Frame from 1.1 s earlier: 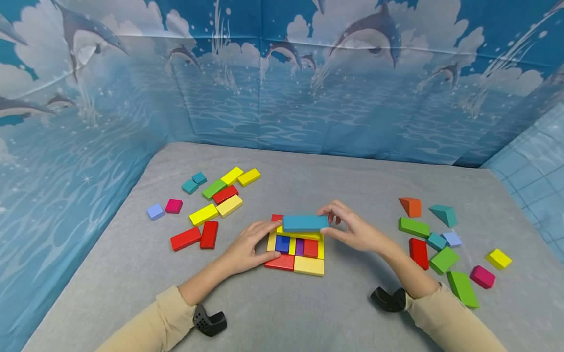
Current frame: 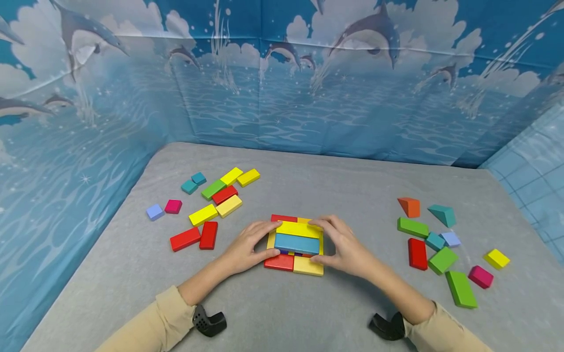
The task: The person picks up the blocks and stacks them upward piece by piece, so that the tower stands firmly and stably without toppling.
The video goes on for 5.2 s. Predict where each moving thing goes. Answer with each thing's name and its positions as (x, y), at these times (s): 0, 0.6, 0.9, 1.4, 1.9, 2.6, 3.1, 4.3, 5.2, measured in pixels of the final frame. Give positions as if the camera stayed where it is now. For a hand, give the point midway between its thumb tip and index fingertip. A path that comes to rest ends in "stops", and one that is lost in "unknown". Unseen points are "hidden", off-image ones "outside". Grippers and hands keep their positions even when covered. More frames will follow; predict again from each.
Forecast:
red rectangular block: (418, 253) (418, 253) (418, 253) (418, 253) (418, 252) (345, 233) (292, 233) stops
green rectangular block: (412, 228) (412, 228) (412, 228) (412, 228) (412, 228) (412, 228) (412, 228) (414, 227) (392, 231)
right hand: (318, 243) (318, 241) (317, 241) (373, 232) (422, 254) (351, 235) (296, 233) (421, 226) (398, 231)

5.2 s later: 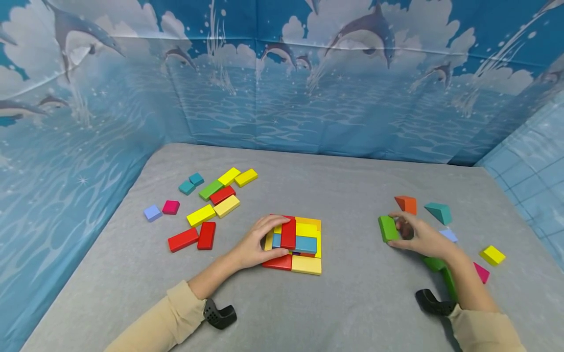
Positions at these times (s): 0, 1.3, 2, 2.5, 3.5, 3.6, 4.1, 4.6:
green rectangular block: (389, 230) (304, 232) stops
green rectangular block: (435, 263) (435, 263) (435, 263) (435, 263) (343, 227) (325, 226) (300, 222) (298, 223)
right hand: (395, 229) (311, 235) (401, 223) (455, 252) (361, 231) (345, 229) (315, 226) (317, 224)

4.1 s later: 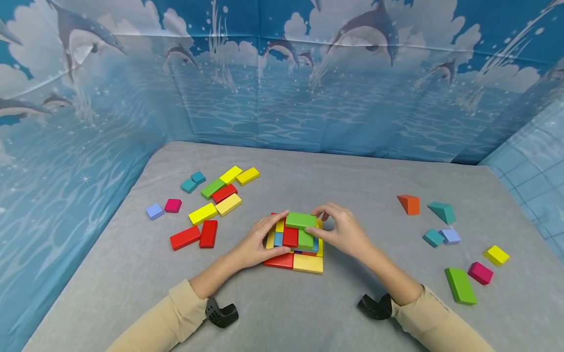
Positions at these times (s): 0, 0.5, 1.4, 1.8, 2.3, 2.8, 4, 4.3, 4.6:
green rectangular block: (461, 286) (461, 286) (460, 286) (451, 280) (437, 261) (377, 240) (299, 236) stops
right hand: (317, 224) (319, 223) (462, 274) (450, 274) (444, 263) (391, 244) (312, 235) stops

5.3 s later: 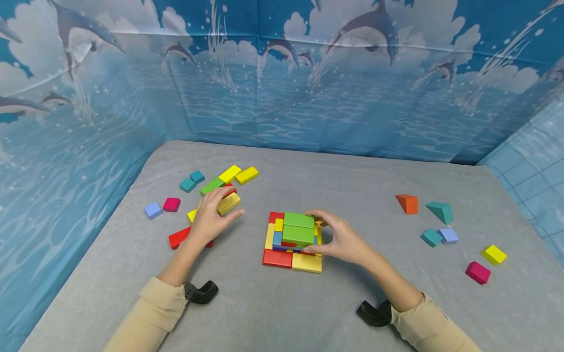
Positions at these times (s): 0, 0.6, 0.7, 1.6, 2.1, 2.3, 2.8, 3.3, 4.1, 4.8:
pale yellow rectangular block: (228, 203) (227, 203) (227, 203) (295, 218) (300, 218) stops
bright yellow rectangular block: (194, 215) (194, 215) (194, 215) (194, 215) (194, 215) (194, 215) (194, 215) (203, 214) (265, 225) (297, 235)
left hand: (250, 202) (234, 206) (234, 206) (298, 218) (303, 218) (301, 218) (237, 205) (210, 215) (266, 226) (301, 240)

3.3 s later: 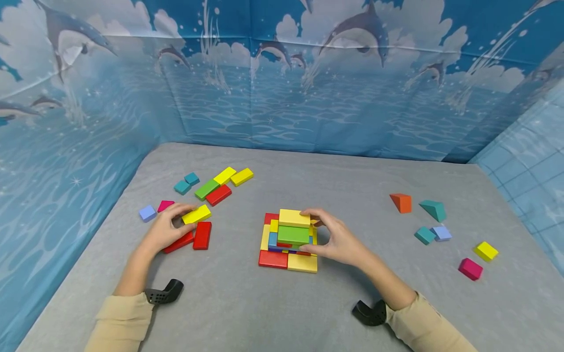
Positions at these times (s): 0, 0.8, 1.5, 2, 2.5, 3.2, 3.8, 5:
bright yellow rectangular block: (196, 215) (258, 224) (291, 234) stops
red rectangular block: (180, 242) (180, 242) (180, 242) (180, 242) (180, 242) (180, 242) (178, 240) (288, 210)
left hand: (205, 216) (261, 227) (296, 240) (299, 237) (298, 236) (212, 232) (182, 243) (289, 213)

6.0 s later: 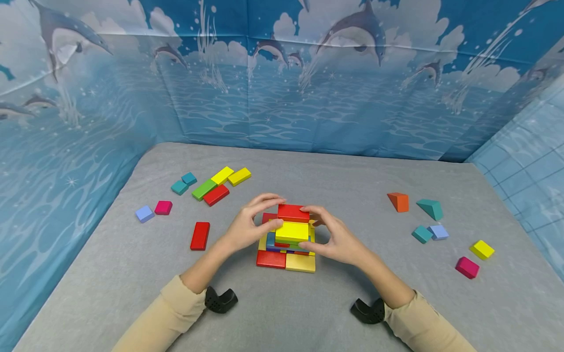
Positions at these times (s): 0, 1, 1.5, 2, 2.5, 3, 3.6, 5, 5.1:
red rectangular block: (200, 236) (200, 235) (207, 234) (260, 224) (287, 229) (293, 228) stops
red rectangular block: (216, 196) (216, 196) (216, 196) (216, 196) (216, 196) (216, 196) (216, 196) (270, 196) (279, 200)
left hand: (289, 212) (212, 236) (214, 235) (264, 228) (292, 234) (297, 231) (288, 219) (273, 200) (283, 204)

